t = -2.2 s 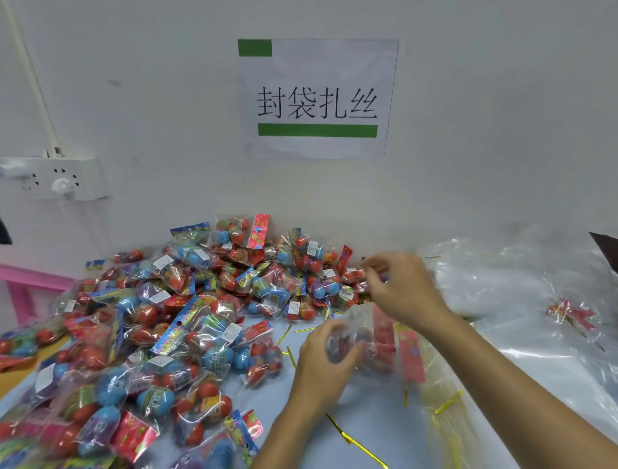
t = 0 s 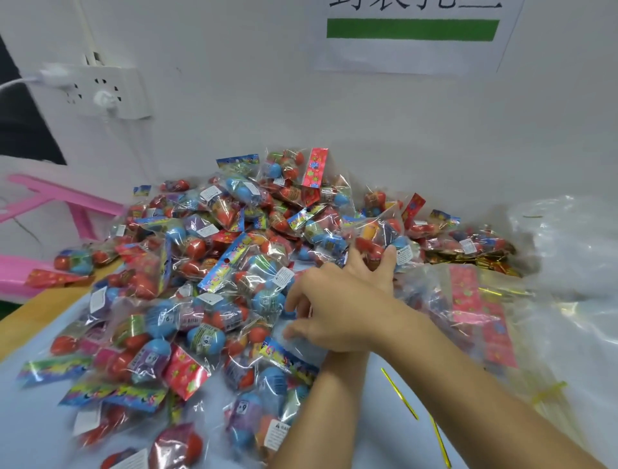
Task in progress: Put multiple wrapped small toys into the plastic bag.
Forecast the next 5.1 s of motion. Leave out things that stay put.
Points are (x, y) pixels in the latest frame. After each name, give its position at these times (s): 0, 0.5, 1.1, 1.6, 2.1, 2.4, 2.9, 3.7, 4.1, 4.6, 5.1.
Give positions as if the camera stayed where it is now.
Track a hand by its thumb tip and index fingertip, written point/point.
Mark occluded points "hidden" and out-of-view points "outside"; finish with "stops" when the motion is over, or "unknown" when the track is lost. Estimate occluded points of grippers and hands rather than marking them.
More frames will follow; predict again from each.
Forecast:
clear plastic bag holding toy packets: (454, 314) (454, 314) (454, 314) (454, 314) (454, 314) (454, 314) (454, 314) (454, 314) (454, 314) (459, 312) (380, 323)
packet of mostly red toy eggs with blue header: hidden hidden (374, 236) (379, 206) (433, 201) (442, 214) (438, 228) (436, 220) (465, 222) (596, 218) (589, 222)
packet of mostly blue toy eggs with blue header: (270, 398) (269, 394) (432, 216) (469, 241) (452, 253) (439, 255) (433, 257) (429, 244) (453, 247) (570, 237) (563, 243)
right hand: (276, 326)/(286, 310) (270, 345)/(281, 340) (474, 180)/(471, 192) (505, 205)/(508, 212) (479, 213)/(479, 219) (467, 214)/(471, 220) (479, 203)/(459, 191) (477, 193)/(470, 193) (473, 207)/(453, 215) outside/(577, 211) (608, 196)/(581, 208)

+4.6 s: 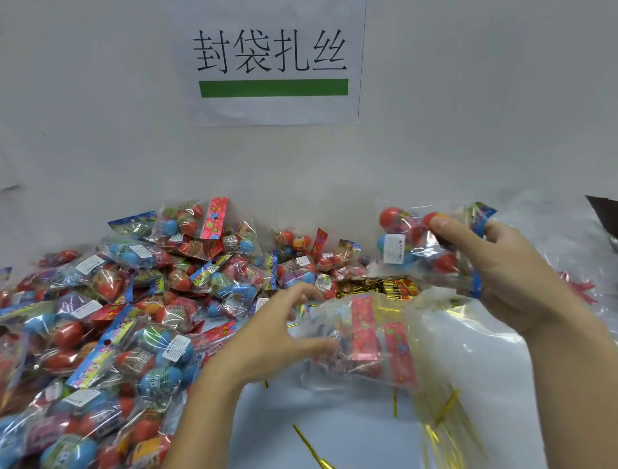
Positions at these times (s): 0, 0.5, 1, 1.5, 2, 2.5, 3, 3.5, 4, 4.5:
clear plastic bag holding toy packets: (357, 343) (294, 370) (299, 375) (300, 365) (293, 360) (291, 361) (291, 340) (289, 339) (299, 337) (293, 343)
packet of mostly red toy eggs with blue header: (430, 242) (428, 245) (403, 254) (383, 271) (343, 307) (308, 308) (311, 287) (315, 285) (306, 300) (307, 302)
packet of mostly blue toy eggs with blue header: (417, 261) (415, 266) (393, 276) (373, 307) (343, 339) (308, 351) (295, 316) (310, 310) (291, 324) (304, 330)
left hand: (344, 342)/(331, 301) (240, 295)/(242, 289) (320, 369)/(319, 291) (299, 285)/(293, 296) (302, 293)/(294, 290) (291, 261)/(290, 270) (280, 268)/(283, 278) (298, 265)/(300, 279) (287, 267)/(304, 252) (302, 273)/(312, 262)
right hand: (437, 223)/(422, 236) (433, 223)/(425, 232) (407, 235)/(396, 240) (401, 260)/(374, 243) (319, 307)/(341, 287) (285, 316)/(316, 299) (294, 272)/(314, 289) (301, 269)/(309, 290) (292, 274)/(301, 306) (294, 287)/(296, 302)

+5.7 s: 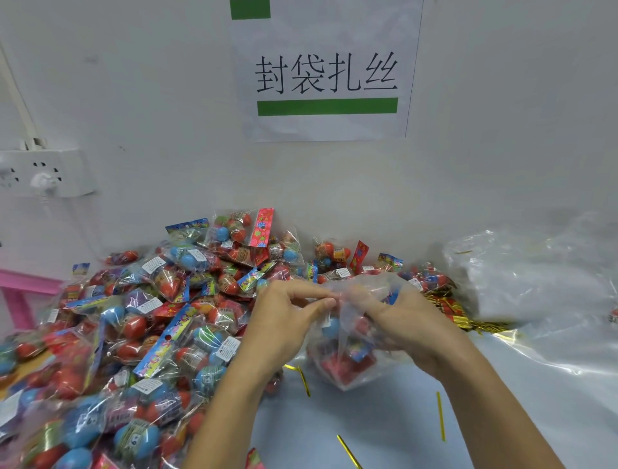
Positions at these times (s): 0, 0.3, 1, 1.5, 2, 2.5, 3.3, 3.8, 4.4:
clear plastic bag holding toy packets: (348, 337) (351, 339) (342, 331) (330, 317) (333, 316) (357, 323) (350, 315) (351, 314) (352, 331)
packet of mostly red toy eggs with blue header: (352, 314) (353, 312) (335, 307) (323, 295) (325, 298) hidden hidden hidden hidden
packet of mostly blue toy eggs with blue header: (338, 334) (345, 339) (330, 341) (328, 319) (328, 321) hidden hidden hidden hidden
left hand: (332, 303)/(341, 295) (337, 293)/(349, 287) (317, 287)/(330, 286) (297, 276)/(306, 280) (293, 280)/(302, 289) (306, 298)/(316, 307) (298, 284)/(308, 290) (305, 281)/(311, 285) (323, 268)/(326, 271)
right hand: (346, 295)/(350, 306) (345, 281)/(362, 304) (331, 305)/(345, 323) (360, 291)/(349, 293) (382, 307)/(367, 309) (418, 253)/(409, 226) (415, 245)/(413, 217) (408, 245)/(409, 218) (380, 317)/(383, 275)

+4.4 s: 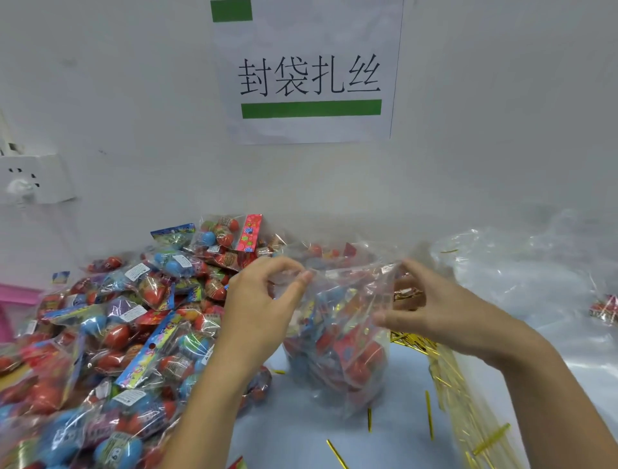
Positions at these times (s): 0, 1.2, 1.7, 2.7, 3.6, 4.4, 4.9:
left hand: (309, 271)/(311, 274) (300, 273)/(278, 221) (289, 281)/(296, 284) (269, 263)/(299, 243) (342, 374)/(311, 264) (338, 302)/(341, 287) (329, 314)/(357, 278)
right hand: (366, 318)/(368, 276) (370, 262)/(362, 258) (376, 282)/(370, 274) (411, 244)/(391, 256) (367, 388)/(364, 284) (321, 348)/(304, 290) (306, 300)/(316, 294)

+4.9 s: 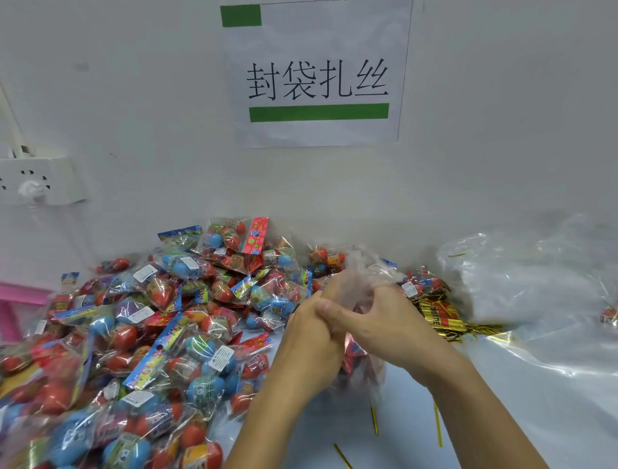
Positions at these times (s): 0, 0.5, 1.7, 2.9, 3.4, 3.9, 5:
clear plastic bag holding toy packets: (355, 343) (358, 333) (361, 357) (374, 370) (339, 349) (324, 337) (365, 331)
left hand: (336, 318)/(364, 282) (349, 307)/(330, 279) (378, 333)/(376, 310) (391, 330)/(385, 333) (328, 277)/(331, 303) (321, 270)/(344, 280) (388, 351)/(367, 286)
right hand: (314, 303)/(323, 297) (348, 307)/(326, 281) (376, 294)/(370, 291) (368, 273)/(384, 284) (338, 381)/(328, 303) (301, 378)/(307, 319) (350, 289)/(350, 307)

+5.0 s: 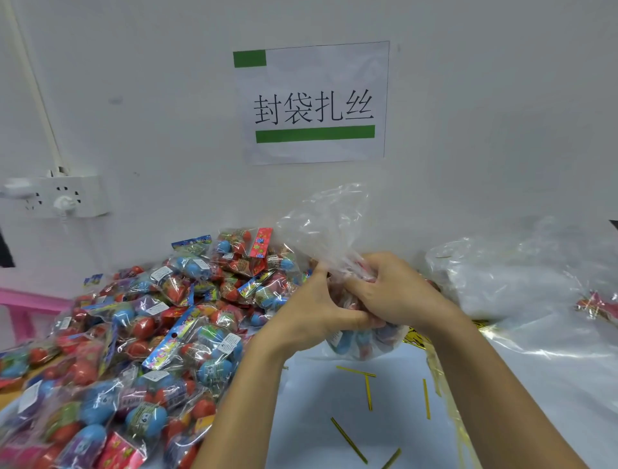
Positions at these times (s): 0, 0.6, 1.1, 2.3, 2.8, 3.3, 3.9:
clear plastic bag holding toy packets: (355, 309) (351, 319) (351, 326) (355, 316) (344, 315) (344, 320) (353, 328)
left hand: (375, 323)/(357, 272) (364, 330)/(367, 314) (361, 331)/(355, 288) (359, 284)/(351, 280) (326, 285)/(356, 282) (333, 288)/(350, 296) (360, 275)/(366, 303)
right hand: (342, 274)/(342, 290) (338, 286)/(335, 287) (340, 290)/(333, 284) (349, 278)/(337, 298) (330, 256)/(311, 267) (320, 270)/(323, 277) (348, 255)/(349, 276)

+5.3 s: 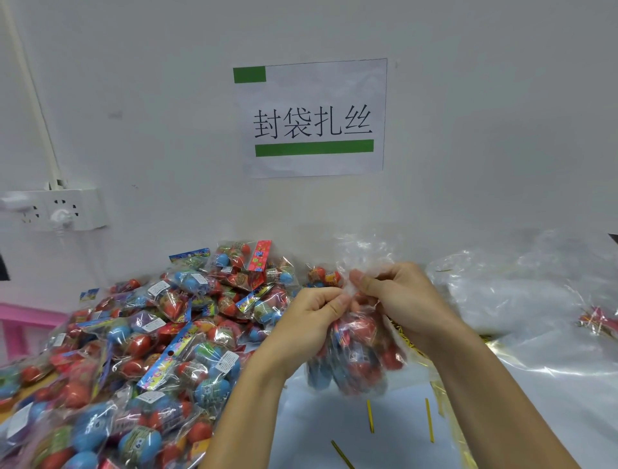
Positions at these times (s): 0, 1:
clear plastic bag holding toy packets: (355, 343) (346, 330)
left hand: (347, 293)/(363, 316) (348, 290)/(332, 315)
right hand: (349, 273)/(345, 290) (349, 287)/(349, 290)

